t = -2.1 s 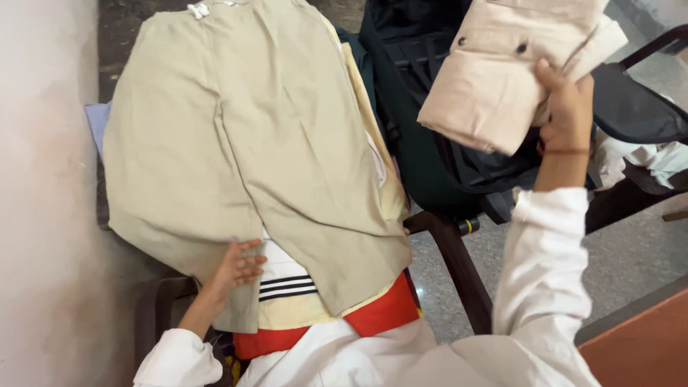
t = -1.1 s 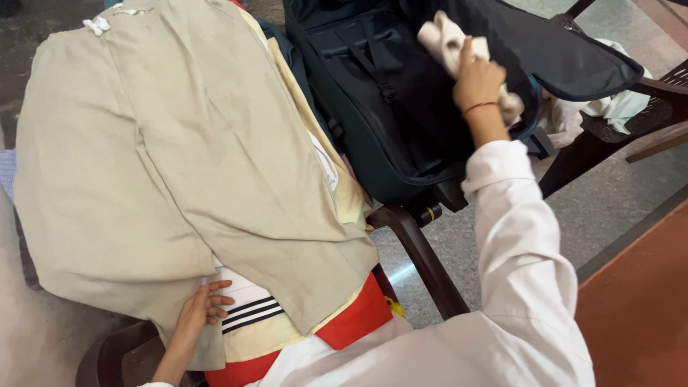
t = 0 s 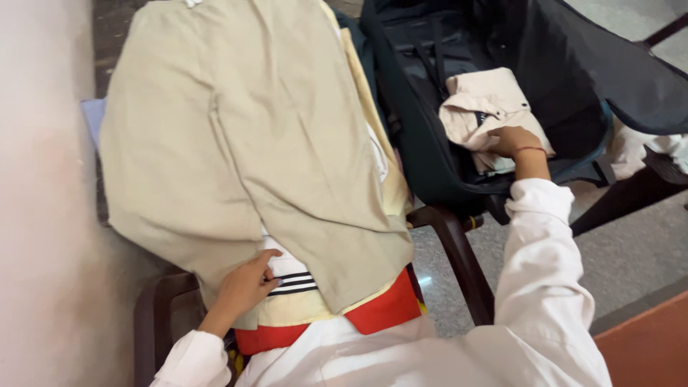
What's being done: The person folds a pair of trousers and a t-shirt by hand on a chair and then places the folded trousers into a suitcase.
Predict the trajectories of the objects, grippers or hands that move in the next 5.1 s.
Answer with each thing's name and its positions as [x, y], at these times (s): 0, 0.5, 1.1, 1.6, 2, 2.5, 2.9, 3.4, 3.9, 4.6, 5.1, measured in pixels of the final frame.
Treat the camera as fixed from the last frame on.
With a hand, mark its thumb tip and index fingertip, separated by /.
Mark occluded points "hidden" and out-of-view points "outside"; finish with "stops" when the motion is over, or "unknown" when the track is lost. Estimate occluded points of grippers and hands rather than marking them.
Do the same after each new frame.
folded cream button-up shirt: [490, 113] [490, 131] stops
beige drawstring trousers: [242, 145] [243, 143] [234, 144] [222, 145] [220, 147] [233, 138] [231, 149] [222, 152] [210, 159] [203, 158] [201, 159]
left hand: [277, 284]/[278, 257] [235, 285]/[243, 271] [276, 284]/[273, 276] [278, 287]/[263, 281] [302, 308]/[294, 286] [260, 269]/[226, 279] [248, 278]/[220, 265] [207, 297]/[180, 296] [231, 296]/[212, 291] [255, 312]/[250, 298] [254, 315]/[244, 292]
right hand: [483, 151]/[483, 132] [412, 165]/[406, 154] [395, 237]/[400, 233] [302, 279]/[301, 274] [300, 260]/[298, 273] [307, 254]/[298, 258] [308, 256]/[299, 259] [311, 249]/[306, 246] [287, 280]/[300, 249] [270, 292]/[262, 278] [262, 308]/[256, 290]

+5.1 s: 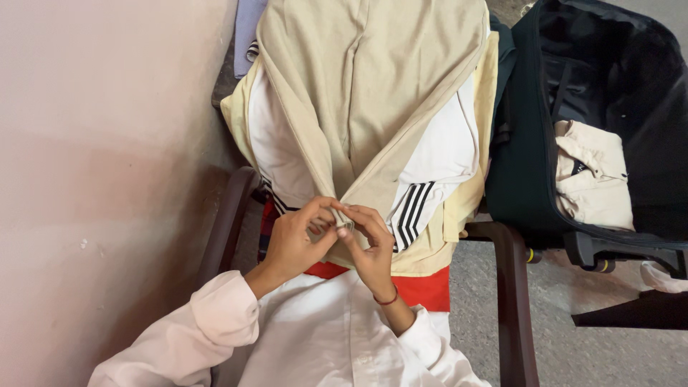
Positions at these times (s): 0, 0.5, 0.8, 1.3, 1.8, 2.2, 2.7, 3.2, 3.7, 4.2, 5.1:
beige drawstring trousers: [363, 75] [364, 75] [364, 76] [365, 74] [350, 89] [334, 96] [330, 94] [448, 69] [362, 90] [338, 101] [326, 108]
left hand: [339, 229]/[339, 206] [336, 221]/[336, 207] [341, 218]/[330, 211] [415, 126]/[411, 122] [297, 66]/[284, 60] [285, 121]/[271, 113] [288, 109]/[275, 121] outside/[438, 18] [312, 101]/[305, 117] [267, 120]/[262, 119] [259, 126]/[252, 116]
right hand: [342, 228]/[343, 211] [340, 238]/[338, 227] [342, 242]/[336, 230] [346, 252]/[341, 233] [336, 244]/[331, 231] [330, 246]/[324, 235] [352, 228]/[345, 220] [606, 168]/[597, 160] [391, 243]/[383, 234] [320, 256]/[313, 250] [384, 204]/[390, 194]

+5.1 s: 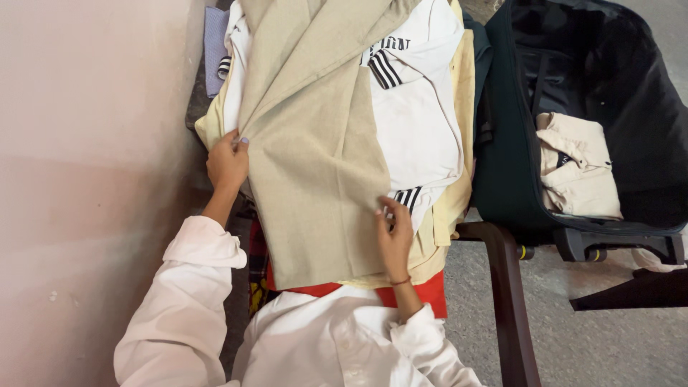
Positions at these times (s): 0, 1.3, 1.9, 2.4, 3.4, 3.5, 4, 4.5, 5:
beige drawstring trousers: [312, 118] [313, 120] [349, 95] [361, 118] [365, 109] [365, 109] [363, 108] [349, 152] [343, 154]
left hand: [245, 140]/[236, 130] [247, 140]/[242, 141] [255, 92]/[263, 106] [258, 94]/[265, 109] [276, 103]/[260, 63] [282, 105]/[267, 65] [278, 104]/[270, 73] [290, 166]/[282, 144] [295, 172]/[282, 180]
right hand: [377, 212]/[382, 201] [387, 149]/[370, 157] [510, 136]/[481, 132] [507, 141]/[497, 149] [489, 110]/[489, 108] [490, 115]/[506, 113] [474, 148]/[489, 123] [437, 172]/[439, 156] [423, 177]/[425, 180]

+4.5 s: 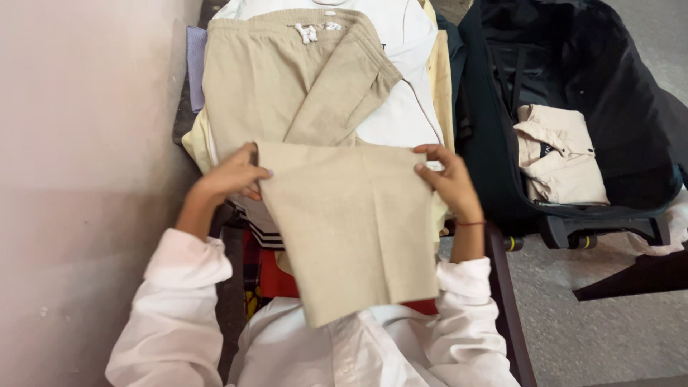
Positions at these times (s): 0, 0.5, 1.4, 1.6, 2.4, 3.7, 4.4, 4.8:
beige drawstring trousers: [328, 156] [326, 159] [324, 154] [323, 151] [324, 160] [344, 174] [312, 163] [312, 164]
left hand: [272, 173]/[264, 153] [282, 180]/[270, 190] [308, 210]/[312, 212] [287, 178]/[301, 178] [313, 281]/[298, 279] [362, 107]/[362, 99] [217, 99]/[211, 105] [218, 73]/[213, 58]
right hand: [415, 168]/[415, 152] [406, 176]/[409, 178] [406, 209]/[396, 217] [418, 184]/[402, 184] [399, 264]/[406, 241] [397, 180]/[403, 171] stops

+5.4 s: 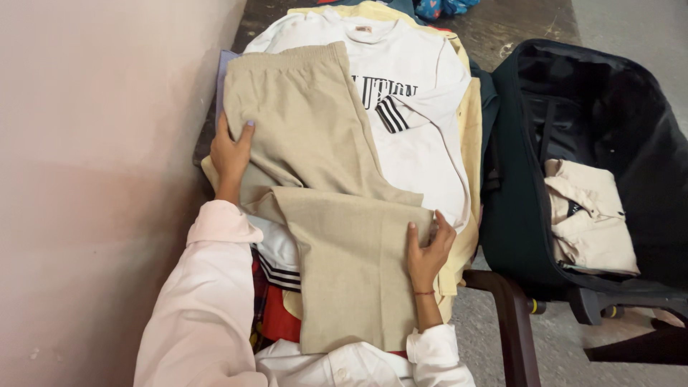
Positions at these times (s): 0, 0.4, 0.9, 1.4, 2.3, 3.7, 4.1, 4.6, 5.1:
beige drawstring trousers: [328, 196] [330, 197] [328, 204] [322, 202] [352, 229] [354, 267] [354, 269] [358, 262] [354, 261]
left hand: [251, 123]/[227, 111] [253, 128]/[233, 116] [249, 131]/[238, 120] [259, 133]/[247, 120] [311, 161]/[309, 148] [366, 238]/[363, 223] [366, 243]/[362, 236] [360, 220]/[357, 216] [342, 209]/[352, 185]
right hand: [413, 224]/[434, 213] [408, 240]/[425, 224] [403, 233]/[413, 219] [363, 152]/[369, 125] [398, 167]/[413, 157] [392, 205]/[390, 176] [395, 219]/[366, 173] [397, 186]/[395, 169] [368, 205]/[368, 180]

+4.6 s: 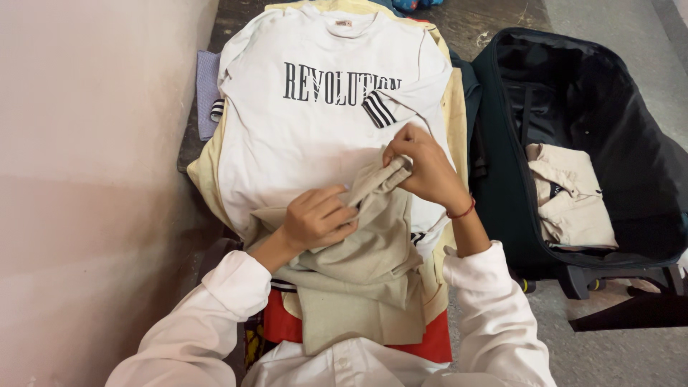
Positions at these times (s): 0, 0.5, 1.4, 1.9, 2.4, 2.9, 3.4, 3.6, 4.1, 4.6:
beige drawstring trousers: [355, 256] [351, 255] [386, 228] [363, 178] [367, 174] [367, 174] [372, 170] [374, 174] [383, 181] [378, 175]
left hand: [355, 214]/[352, 210] [335, 205]/[344, 180] [372, 232]/[384, 236] [328, 188]/[318, 152] [322, 194]/[303, 158] [312, 196]/[289, 164] [339, 289]/[337, 275] [340, 318]/[334, 305] [317, 294]/[297, 250] [313, 303]/[318, 261]
right hand: [389, 178]/[386, 161] [362, 199]/[361, 174] [378, 196]/[393, 170] [364, 52]/[377, 23] [390, 155]/[401, 127] [410, 269]/[425, 248] [398, 278]/[404, 277] [392, 282]/[400, 275] [442, 279]/[442, 256] [412, 283]/[433, 261]

